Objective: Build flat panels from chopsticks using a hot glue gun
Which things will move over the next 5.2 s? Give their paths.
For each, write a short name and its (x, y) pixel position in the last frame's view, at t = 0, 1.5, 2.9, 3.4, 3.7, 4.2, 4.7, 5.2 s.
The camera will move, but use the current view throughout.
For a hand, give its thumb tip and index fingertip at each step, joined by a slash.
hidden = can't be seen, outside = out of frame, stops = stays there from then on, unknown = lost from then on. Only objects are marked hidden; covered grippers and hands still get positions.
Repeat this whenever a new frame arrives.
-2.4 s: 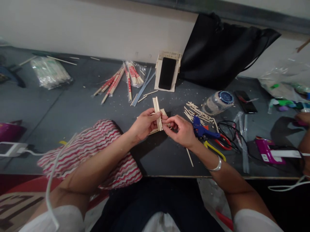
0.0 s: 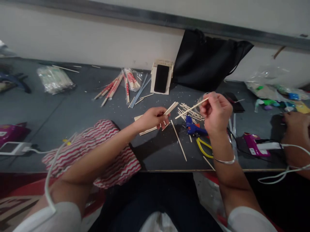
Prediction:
blue hot glue gun: (194, 128) (202, 127) (159, 142) (158, 141) (158, 140) (159, 140) (162, 138) (162, 138)
wooden chopstick: (192, 108) (170, 113) stops
wooden chopstick: (169, 109) hidden (110, 104) stops
wooden chopstick: (170, 110) (148, 110) (144, 115) (148, 114) stops
left hand: (170, 118)/(169, 118) (144, 118)/(145, 116) (147, 122)/(146, 116) (147, 125)/(145, 116) stops
right hand: (208, 91)/(203, 100) (193, 134)/(193, 132) (154, 146)/(158, 144) (153, 146)/(157, 144) (153, 145)/(157, 144) (153, 145)/(158, 144) (157, 143)/(163, 144) (156, 143)/(163, 144)

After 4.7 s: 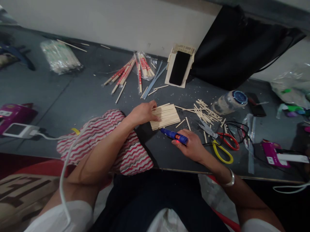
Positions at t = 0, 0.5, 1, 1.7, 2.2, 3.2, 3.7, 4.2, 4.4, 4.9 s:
blue hot glue gun: (175, 136) (175, 136) (178, 135) (184, 134) (188, 132) (197, 130) (196, 130) (196, 129) (197, 129) (200, 128)
right hand: (170, 140)/(175, 142) (169, 141)/(175, 142) (172, 139)/(178, 140) (179, 136)/(185, 140) (183, 135)/(190, 139) (191, 133)/(194, 136) (190, 133)/(193, 135) (191, 132)/(194, 136) (191, 132)/(194, 136) (195, 131)/(198, 134)

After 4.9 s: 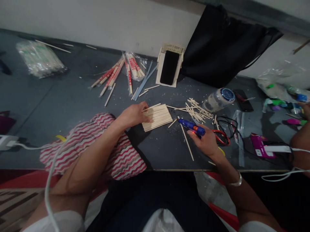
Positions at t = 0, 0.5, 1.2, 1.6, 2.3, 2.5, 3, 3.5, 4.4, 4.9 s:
blue hot glue gun: (192, 126) (196, 119) (199, 122) stops
wooden chopstick: (152, 107) (154, 114) (156, 119) (156, 128) (156, 128) (156, 128) (157, 127) (159, 126) (160, 125) (157, 127)
left hand: (150, 120)/(147, 111) (154, 115)/(154, 117) (154, 118)/(152, 120) (154, 126)/(152, 124) (154, 129)/(151, 125) (155, 129)/(150, 125) (154, 128)/(151, 126) (154, 128)/(150, 126) (154, 129)/(149, 127) (155, 126)/(151, 125)
right hand: (187, 129)/(190, 133) (189, 122)/(197, 113) (167, 123)/(166, 124) (166, 124)/(166, 126) (165, 124)/(165, 125) (165, 124)/(165, 125) (168, 121)/(168, 123) (173, 120)/(174, 123) (172, 119)/(173, 124) (167, 123)/(166, 124)

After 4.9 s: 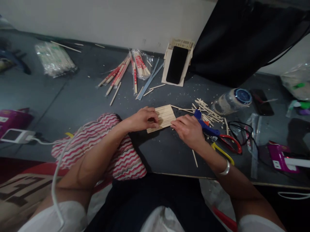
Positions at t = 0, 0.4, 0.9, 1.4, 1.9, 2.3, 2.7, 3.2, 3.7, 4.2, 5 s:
flat chopstick panel: (161, 119) (161, 119) (161, 119) (161, 119) (161, 119) (161, 119) (161, 119) (161, 119) (161, 118) (156, 122) (152, 116)
wooden chopstick: (160, 128) (160, 129) (160, 129) (160, 129) (161, 128) (161, 128) (161, 128) (161, 128) (163, 128) (162, 136) (162, 128)
left hand: (159, 127)/(155, 125) (159, 129)/(155, 125) (159, 129)/(155, 125) (160, 128)/(155, 125) (164, 123)/(159, 116) (163, 127)/(159, 117) (164, 128)/(160, 117) (161, 117)/(159, 107) (158, 113)/(160, 109) (163, 117)/(161, 114) (153, 107)/(155, 104)
right hand: (171, 124)/(171, 125) (168, 124)/(169, 127) (168, 123)/(169, 126) (167, 124)/(170, 126) (176, 111)/(177, 116) (168, 123)/(172, 121) (168, 122)/(172, 122) (175, 117)/(177, 119) (174, 143)/(172, 136) (175, 142)/(173, 136) (175, 121)/(173, 112)

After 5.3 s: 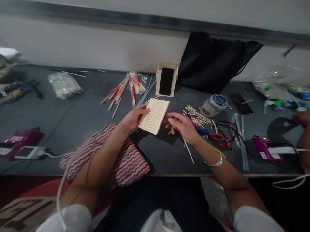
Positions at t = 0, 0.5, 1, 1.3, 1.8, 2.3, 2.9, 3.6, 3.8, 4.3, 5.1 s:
flat chopstick panel: (154, 116) (153, 113) (151, 108) (153, 110) (156, 113) (153, 110) (155, 112) (154, 111) (153, 111) (151, 109) (153, 108)
wooden chopstick: (163, 118) (162, 113) (159, 106) (162, 109) (166, 113) (162, 109) (165, 112) (164, 110) (164, 110) (161, 106) (161, 102)
left hand: (151, 111)/(153, 108) (150, 109)/(153, 107) (146, 107)/(146, 105) (149, 108)/(150, 106) (152, 109)/(152, 106) (148, 108)/(147, 106) (151, 109)/(149, 106) (150, 108)/(149, 105) (149, 108)/(149, 104) (147, 106)/(145, 104) (152, 110)/(150, 103)
right hand: (167, 121)/(162, 117) (156, 129)/(159, 133) (163, 130)/(162, 135) (169, 121)/(165, 119) (167, 123)/(164, 124) (170, 122)/(168, 117) (167, 122)/(171, 126) (174, 124)/(177, 125) unknown

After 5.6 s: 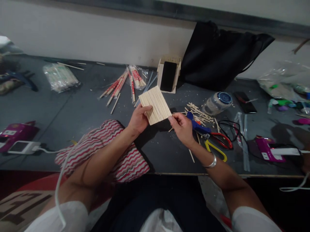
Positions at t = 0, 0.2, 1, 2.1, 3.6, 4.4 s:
flat chopstick panel: (155, 105) (153, 104) (141, 97) stops
wooden chopstick: (164, 101) (162, 100) (150, 92) (150, 92) (151, 95) (151, 94)
left hand: (153, 107)/(152, 98) (150, 105)/(148, 97) (138, 96)/(136, 92) (137, 96)/(135, 92) (140, 98)/(137, 94) (138, 99)/(136, 95)
right hand: (169, 117)/(170, 122) (178, 115)/(176, 123) (172, 122)/(171, 125) (170, 119)/(169, 120) (151, 138)/(152, 140) (166, 126)/(164, 128)

